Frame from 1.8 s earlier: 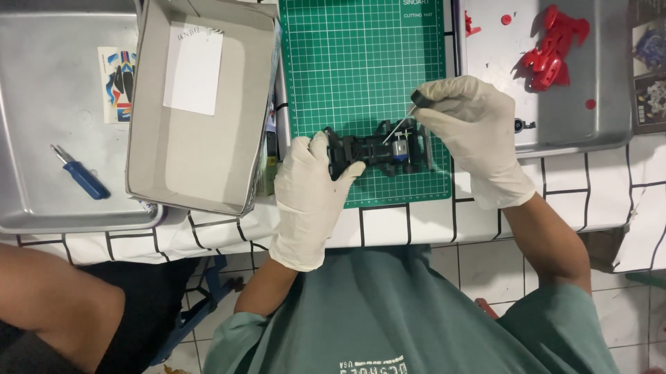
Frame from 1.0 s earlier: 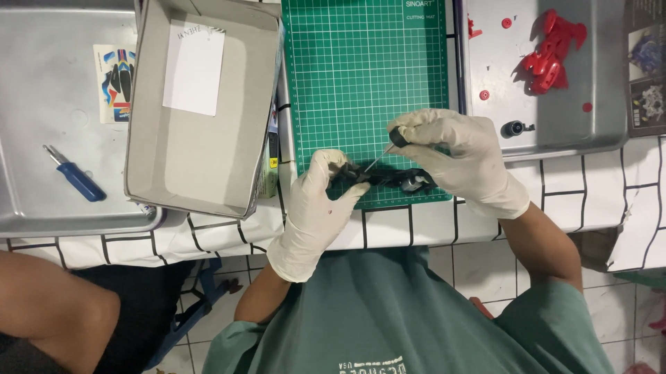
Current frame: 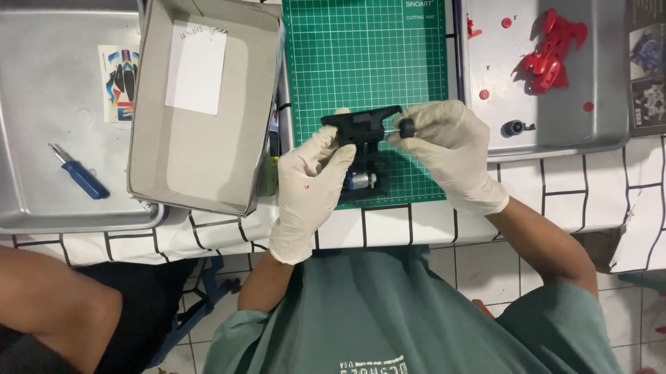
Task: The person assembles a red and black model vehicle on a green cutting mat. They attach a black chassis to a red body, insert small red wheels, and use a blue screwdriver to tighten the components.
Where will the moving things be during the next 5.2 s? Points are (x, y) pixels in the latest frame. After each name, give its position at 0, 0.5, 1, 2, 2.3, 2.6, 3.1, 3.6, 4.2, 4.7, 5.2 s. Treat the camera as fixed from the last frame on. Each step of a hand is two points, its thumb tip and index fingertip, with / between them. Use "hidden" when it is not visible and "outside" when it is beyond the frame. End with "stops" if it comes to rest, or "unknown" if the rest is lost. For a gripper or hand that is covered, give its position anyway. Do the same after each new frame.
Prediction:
black model car chassis: (362, 149) (370, 174) (373, 161) (369, 131) (372, 129) (377, 152) (386, 171) (388, 172) (388, 172) (389, 171) (381, 163)
black wheel with metal axle: (406, 128) (397, 139) (401, 129) (382, 144) (383, 145) (384, 175) hidden hidden hidden hidden (391, 184)
black wheel: (512, 129) (512, 129) (512, 129) (512, 129) (513, 126) (521, 106) (397, 137) (397, 140) (392, 140) (391, 140) (393, 135)
left hand: (356, 144)/(355, 127) (363, 165)/(358, 158) (372, 152)/(359, 137) (369, 147)/(348, 110) (402, 161)/(338, 135) (387, 181)/(356, 143) (380, 188)/(382, 149) (380, 186)/(382, 149) (381, 183)/(381, 147) (382, 184)/(381, 148) (383, 199)/(370, 125)
right hand: (392, 138)/(400, 123) (390, 149)/(399, 124) (392, 138)/(405, 113) (459, 159)/(443, 151) (507, 131)/(517, 118) (529, 120)/(525, 92) (402, 139)/(394, 128) (395, 148)/(389, 127) (391, 135)/(388, 127) (394, 135)/(394, 132) (396, 139)/(395, 125)

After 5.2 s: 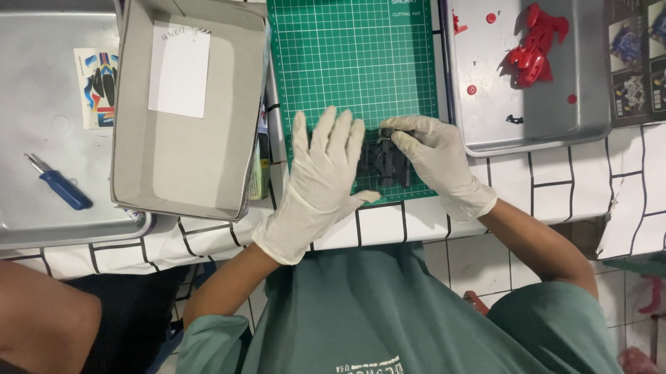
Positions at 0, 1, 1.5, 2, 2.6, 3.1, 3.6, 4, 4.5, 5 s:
black model car chassis: (375, 161) (364, 165) (354, 125) (392, 155) (394, 128) (391, 131) (376, 141) (372, 142) stops
black wheel with metal axle: (386, 182) (386, 144) (385, 123) (398, 119) (358, 120) (357, 123) (340, 130) (338, 128) hidden hidden
black wheel: (386, 133) (375, 139) (355, 88) (359, 138) (377, 162) (376, 163) (358, 173) (352, 172) (354, 170) hidden
red car body shell: (535, 47) (535, 47) (535, 47) (539, 39) (563, 25) (401, 52) (382, 38) (366, 53) (367, 132) (366, 138)
left hand: (378, 198)/(362, 124) (363, 201)/(350, 126) (380, 167)/(323, 108) (397, 192)/(398, 145) (374, 170)/(332, 106) (370, 176)/(338, 114) (350, 182)/(323, 124) (345, 182)/(322, 119) (347, 183)/(320, 121) (344, 178)/(319, 122)
right hand: (389, 136)/(387, 123) (379, 192)/(376, 133) (473, 94)/(491, 56) (521, 65)/(551, 56) (563, 54)/(584, 22) (465, 74)/(462, 57) (394, 80)/(384, 25) (391, 77)/(375, 36) (398, 141)/(379, 133) (394, 154)/(376, 140)

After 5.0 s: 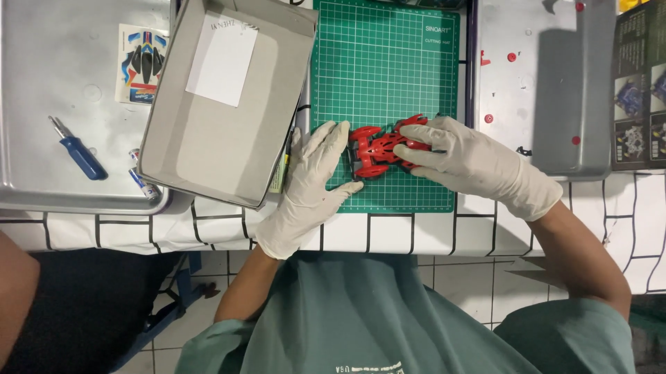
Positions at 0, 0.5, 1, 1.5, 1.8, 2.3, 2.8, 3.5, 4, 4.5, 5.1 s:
black model car chassis: (391, 155) (390, 157) (390, 159) (393, 160) (395, 155) (409, 140) (390, 122) (385, 123) (386, 131) (382, 132) (384, 136)
red car body shell: (388, 146) (388, 148) (385, 153) (387, 152) (389, 152) (400, 156) (384, 142) (380, 143) (384, 152) (381, 153) (384, 158)
small red spoiler piece: (484, 59) (484, 59) (484, 59) (484, 59) (484, 59) (484, 59) (484, 59) (496, 54) (420, 142) (408, 124) (417, 150)
left hand: (361, 183)/(346, 125) (364, 185)/(349, 128) (364, 189)/(341, 124) (366, 203)/(358, 129) (365, 191)/(370, 126) (394, 196)/(367, 107) (396, 155)/(379, 146) (384, 149)/(375, 152) (391, 163)/(374, 138) (391, 166)/(374, 135) (393, 170)/(369, 144)
right hand: (411, 166)/(398, 150) (404, 167)/(397, 152) (404, 174)/(397, 158) (409, 184)/(400, 156) (416, 153)/(436, 142) (425, 165)/(476, 102) (515, 65)/(512, 48) (517, 55)/(512, 56) (426, 142)/(422, 138) (424, 136)/(420, 125) (413, 155)/(425, 136)

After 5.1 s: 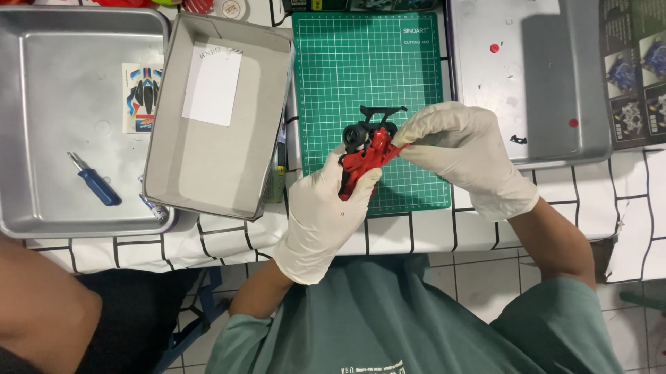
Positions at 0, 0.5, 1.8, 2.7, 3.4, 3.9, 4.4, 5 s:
black model car chassis: (363, 140) (368, 145) (355, 140) (396, 175) (396, 179) (394, 175) (398, 192) (399, 213)
red car body shell: (365, 161) (369, 168) (355, 164) (397, 199) (393, 203) (400, 195) (399, 216) (403, 232)
small red spoiler piece: (395, 151) (396, 155) (365, 143) (422, 196) (422, 194) (425, 185) (430, 210) (431, 233)
small black clip: (518, 139) (518, 139) (525, 114) (417, 173) (420, 185) (417, 180) (418, 198) hidden
left hand: (375, 172)/(350, 149) (375, 181)/(353, 155) (368, 171)/(351, 144) (379, 194)/(380, 159) (377, 187)/(385, 158) (396, 196)/(374, 154) (388, 213)/(391, 180) (388, 222)/(394, 191)
right hand: (393, 155)/(401, 136) (390, 158)/(397, 142) (531, 123)/(528, 110) (421, 184)/(423, 172) (433, 183)/(425, 175) (444, 169)/(421, 167) (443, 174)/(433, 121) (422, 219)/(406, 181)

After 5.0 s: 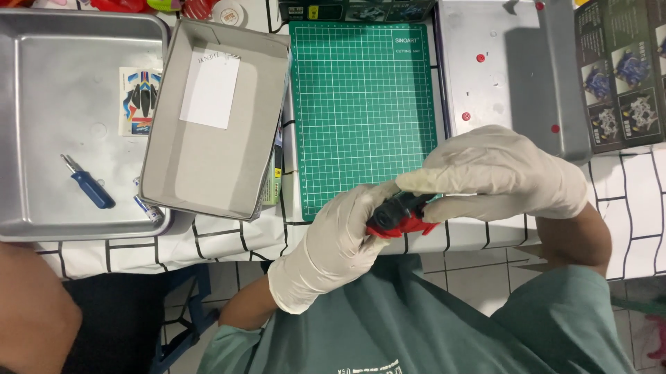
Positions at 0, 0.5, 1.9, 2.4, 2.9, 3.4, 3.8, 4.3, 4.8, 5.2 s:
black model car chassis: (398, 210) (397, 192) (357, 156) (363, 163) (355, 163) (351, 170) (352, 169) (359, 149) stops
red car body shell: (402, 228) (397, 209) (352, 165) (361, 161) (358, 161) (354, 169) (354, 168) (360, 149) (363, 144) (363, 143)
small red spoiler piece: (429, 228) hidden (369, 142) (390, 162) (386, 164) (382, 176) (383, 175) (388, 148) (391, 140) (391, 137)
small red roller wheel: (555, 129) (555, 129) hidden hidden (472, 124) (399, 150) (398, 150) (398, 123) (397, 114) (395, 112)
small red roller wheel: (465, 116) (465, 116) (465, 116) (465, 116) (465, 116) (465, 116) (465, 116) (464, 119) (406, 163) (401, 165)
left hand: (386, 220)/(393, 189) (395, 219)/(392, 181) (373, 194)/(327, 134) (333, 171)/(362, 137) (372, 200)/(357, 138) (372, 201)/(351, 149) (372, 201)/(352, 149) (382, 177)/(351, 134) (380, 173)/(356, 123) (379, 170)/(356, 124)
right hand: (420, 215)/(406, 177) (418, 195)/(408, 166) (560, 132)/(550, 123) (565, 130)/(550, 121) (470, 129)/(468, 117) (402, 159)/(396, 134) (397, 162)/(397, 133) (464, 122)/(463, 111) (411, 164)/(407, 160) (401, 173)/(403, 139)

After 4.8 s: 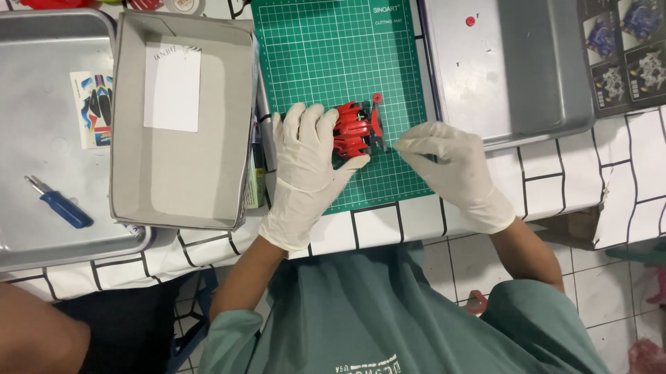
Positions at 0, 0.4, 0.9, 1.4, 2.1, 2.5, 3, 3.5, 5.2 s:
black model car chassis: (341, 132) (341, 131) (340, 131) (361, 133) (354, 140) (338, 139) (339, 161) (340, 160) (342, 149)
red car body shell: (346, 131) (346, 130) (344, 130) (364, 133) (346, 129) (336, 125) (341, 157) (340, 156) (340, 139)
small red spoiler piece: (376, 124) (375, 121) (374, 123) (397, 126) (381, 172) (366, 184) (346, 200) (347, 200) hidden
small red roller wheel: (377, 98) (376, 96) (374, 96) (400, 102) hidden hidden hidden (321, 216) hidden
small red roller wheel: (393, 149) (389, 150) (385, 151) (404, 157) (402, 167) (373, 184) (369, 206) (371, 206) (373, 201)
small red roller wheel: (470, 21) (470, 21) (470, 21) hidden hidden (473, 26) (371, 110) (363, 105) (362, 102)
left hand: (367, 161)/(335, 109) (365, 157)/(335, 110) (365, 158)/(333, 113) (330, 132)/(355, 108) (402, 183)/(366, 136) (356, 180)/(357, 158) (344, 168)/(344, 135) (349, 169)/(332, 128) (377, 169)/(332, 168)
right hand: (400, 148)/(394, 146) (389, 159)/(389, 121) (390, 167)/(401, 136) (477, 27)/(473, 15) (479, 29)/(471, 25) (488, 32)/(470, 21) (373, 115)/(377, 99) (364, 110)/(364, 94) unknown

